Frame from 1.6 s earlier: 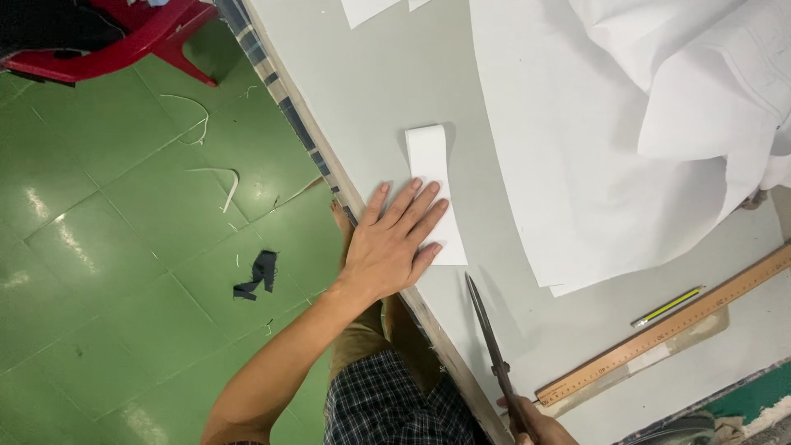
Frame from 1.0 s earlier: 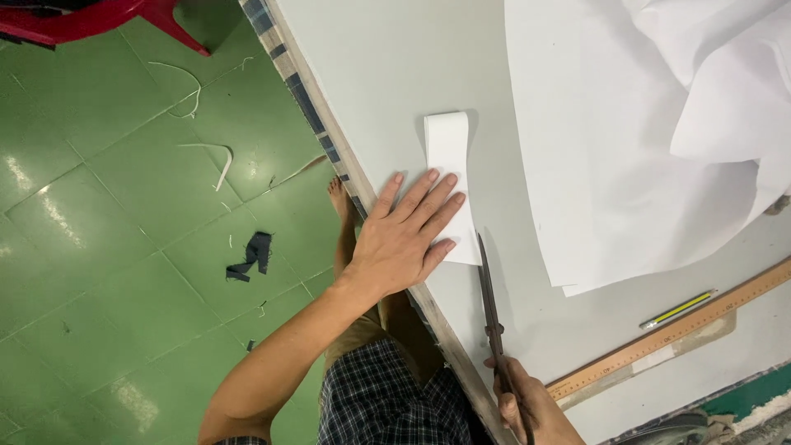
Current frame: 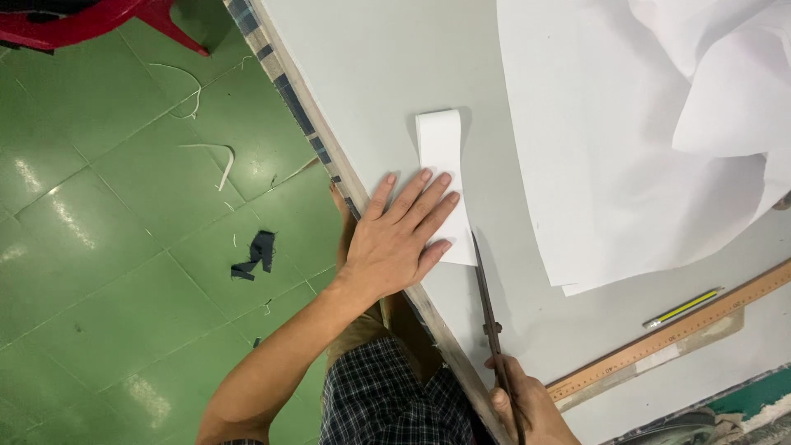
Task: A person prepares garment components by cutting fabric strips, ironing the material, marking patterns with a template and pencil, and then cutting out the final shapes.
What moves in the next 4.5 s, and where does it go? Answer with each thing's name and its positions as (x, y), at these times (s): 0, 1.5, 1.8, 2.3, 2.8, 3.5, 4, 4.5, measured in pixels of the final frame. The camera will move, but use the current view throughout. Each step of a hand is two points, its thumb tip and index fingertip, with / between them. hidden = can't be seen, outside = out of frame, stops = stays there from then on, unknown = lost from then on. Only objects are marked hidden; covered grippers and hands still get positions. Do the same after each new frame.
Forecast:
folded white fabric strip: (442, 179) (443, 182) (442, 182) (443, 181) (444, 183) (439, 206) outside outside
large dark tailor's scissors: (492, 329) (489, 307) (486, 306) (486, 306) (486, 303) outside outside outside
left hand: (452, 241)/(459, 192) (450, 237)/(457, 190) (450, 236)/(457, 189) (450, 236)/(457, 189) (451, 238)/(459, 192) (490, 171)/(489, 152) outside (579, 169)/(637, 116)
right hand: (492, 388)/(483, 367) (489, 369)/(480, 355) (486, 366)/(479, 359) (490, 367)/(474, 359) (489, 365)/(477, 350) (564, 371)/(560, 375) (617, 317)/(604, 342) (612, 313)/(602, 340)

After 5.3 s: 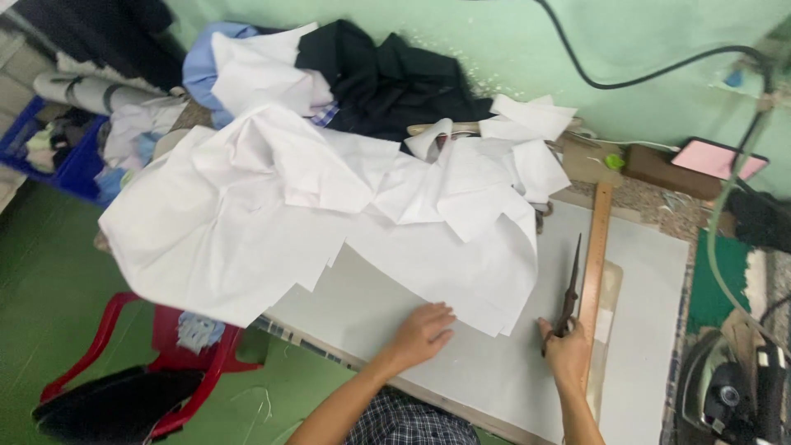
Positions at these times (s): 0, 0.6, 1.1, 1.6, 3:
large white fabric: (315, 210) (318, 207) (337, 196) (370, 203) (407, 229)
left hand: (452, 332)/(460, 316) (307, 285)/(282, 259) (308, 254)/(307, 252) (460, 242)/(477, 208) (379, 276)/(367, 251)
right hand: (542, 319)/(568, 319) (449, 294)/(464, 276) (463, 230)/(464, 230) (431, 260)/(450, 241) (504, 332)/(521, 318)

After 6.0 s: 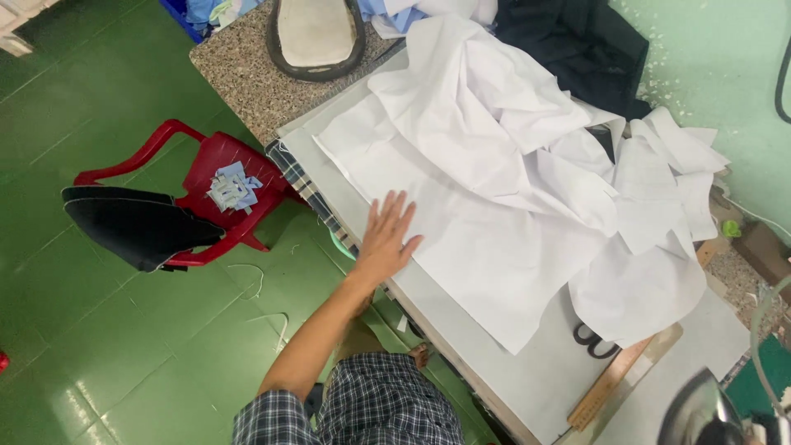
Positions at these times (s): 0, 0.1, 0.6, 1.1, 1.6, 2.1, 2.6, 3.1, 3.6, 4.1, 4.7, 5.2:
steam iron with black handle: hidden hidden (399, 219) (322, 159) (409, 195) (518, 280) (486, 260) (515, 288) (550, 395) outside outside outside
left hand: (424, 239)/(416, 206) (456, 232)/(452, 195) (371, 178)/(371, 156) (318, 153)/(311, 123) (398, 188)/(394, 153) (446, 232)/(450, 201) (421, 210)/(422, 181) (421, 211)/(422, 181) (423, 214)/(423, 184) (522, 335)/(525, 297) (524, 333)/(524, 294) (400, 172)/(395, 141)

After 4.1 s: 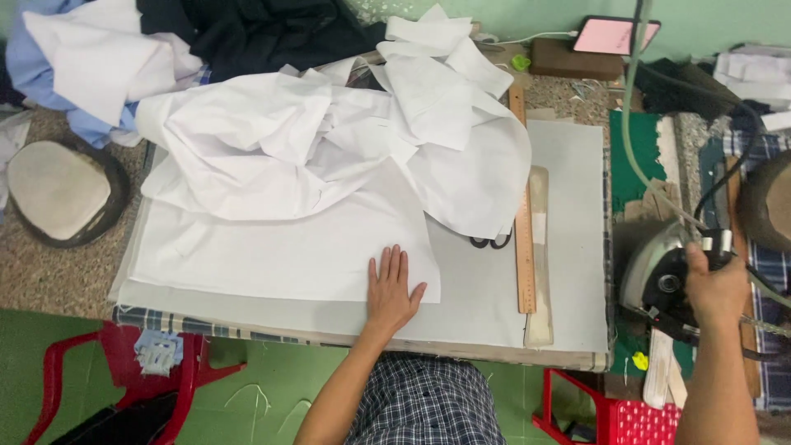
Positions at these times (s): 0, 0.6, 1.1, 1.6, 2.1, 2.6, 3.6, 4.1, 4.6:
large white fabric: (315, 179) (315, 179) (315, 179) (315, 179) (290, 175) (316, 179) stops
steam iron with black handle: (674, 274) (657, 258) (640, 258) stops
yellow pencil: hidden hidden hidden hidden (503, 187) (518, 202) (546, 231) (543, 289) (429, 306)
beige collar template: (539, 253) (539, 253) (539, 253) (539, 253) (539, 253) (539, 253) (535, 258) (529, 244) (299, 277)
left hand: (424, 284)/(404, 252) (421, 282)/(401, 250) (230, 241)/(205, 221) (273, 253)/(251, 225) (393, 274)/(386, 244) (393, 274)/(386, 245) (389, 277)/(383, 245) (366, 279)/(355, 245) (309, 302)/(317, 270)
right hand: (689, 247)/(716, 260) (649, 272)/(702, 261) (388, 275)/(397, 252) (498, 223)/(535, 225) (397, 176)/(395, 165) (511, 192)/(513, 193) (522, 230)/(540, 238) (536, 250)/(544, 250) (414, 315)/(424, 300)

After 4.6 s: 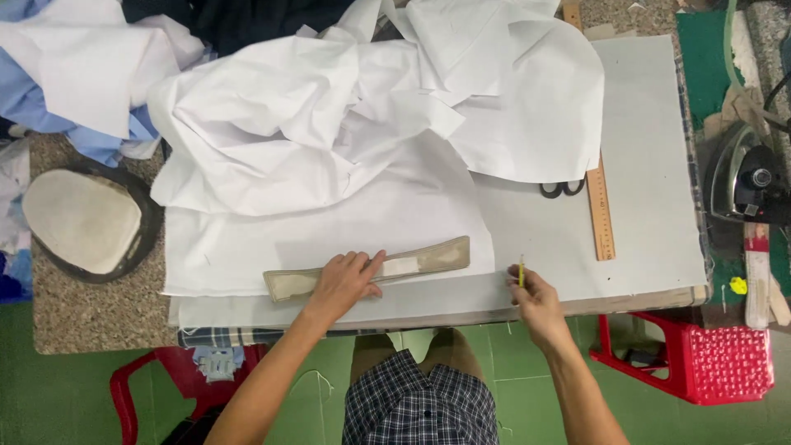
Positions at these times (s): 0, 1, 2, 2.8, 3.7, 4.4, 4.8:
yellow pencil: (522, 274) (524, 225) (515, 263) (515, 205) (597, 242) (481, 300) (519, 258)
beige collar template: (368, 268) (392, 268) (398, 263) (393, 265) (392, 270) stops
left hand: (383, 293)/(385, 257) (398, 284)/(398, 260) (491, 301)/(465, 267) (492, 295)/(468, 264) (473, 291)/(467, 262) (438, 263)/(464, 267) (426, 268)/(442, 248)
right hand: (510, 287)/(513, 269) (510, 216)/(506, 209) (502, 262)/(506, 266) (495, 208)/(500, 208) (587, 245)/(580, 245) (475, 297)/(473, 292) (537, 263)/(526, 246)

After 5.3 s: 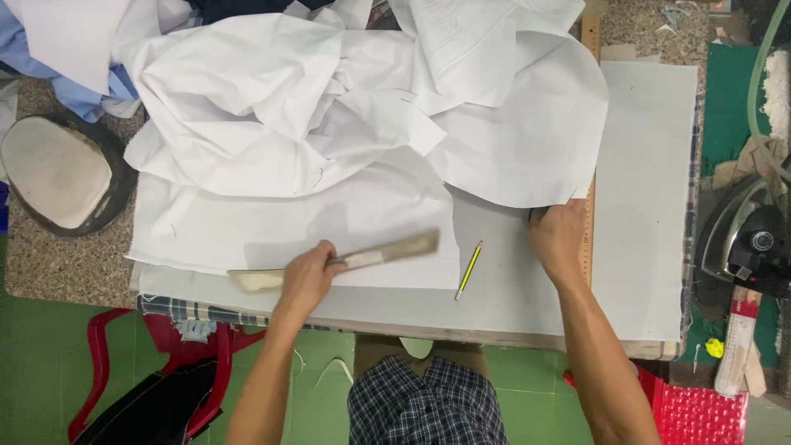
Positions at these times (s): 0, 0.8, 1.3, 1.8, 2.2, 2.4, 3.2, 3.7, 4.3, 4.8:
large dark tailor's scissors: (539, 215) (472, 361) (445, 380) (441, 340) (442, 334) (442, 333) (444, 339) (567, 313) (574, 245) (539, 242)
beige collar template: (336, 262) (295, 236) stops
left hand: (346, 274)/(334, 267) (419, 295)/(419, 265) (436, 278)/(451, 246) (435, 276)/(450, 245) (434, 276)/(449, 245) (434, 276)/(449, 244) (434, 278)/(448, 245) (483, 300)/(467, 276) (493, 291)/(462, 276) (487, 289)/(448, 281)
right hand: (535, 218)/(553, 206) (460, 412)/(458, 389) (444, 419)/(428, 408) (427, 374)/(421, 364) (423, 369)/(420, 361) (422, 368)/(419, 360) (431, 378)/(424, 369) (568, 369)/(549, 346) (625, 267)/(607, 256) (585, 252)/(593, 249)

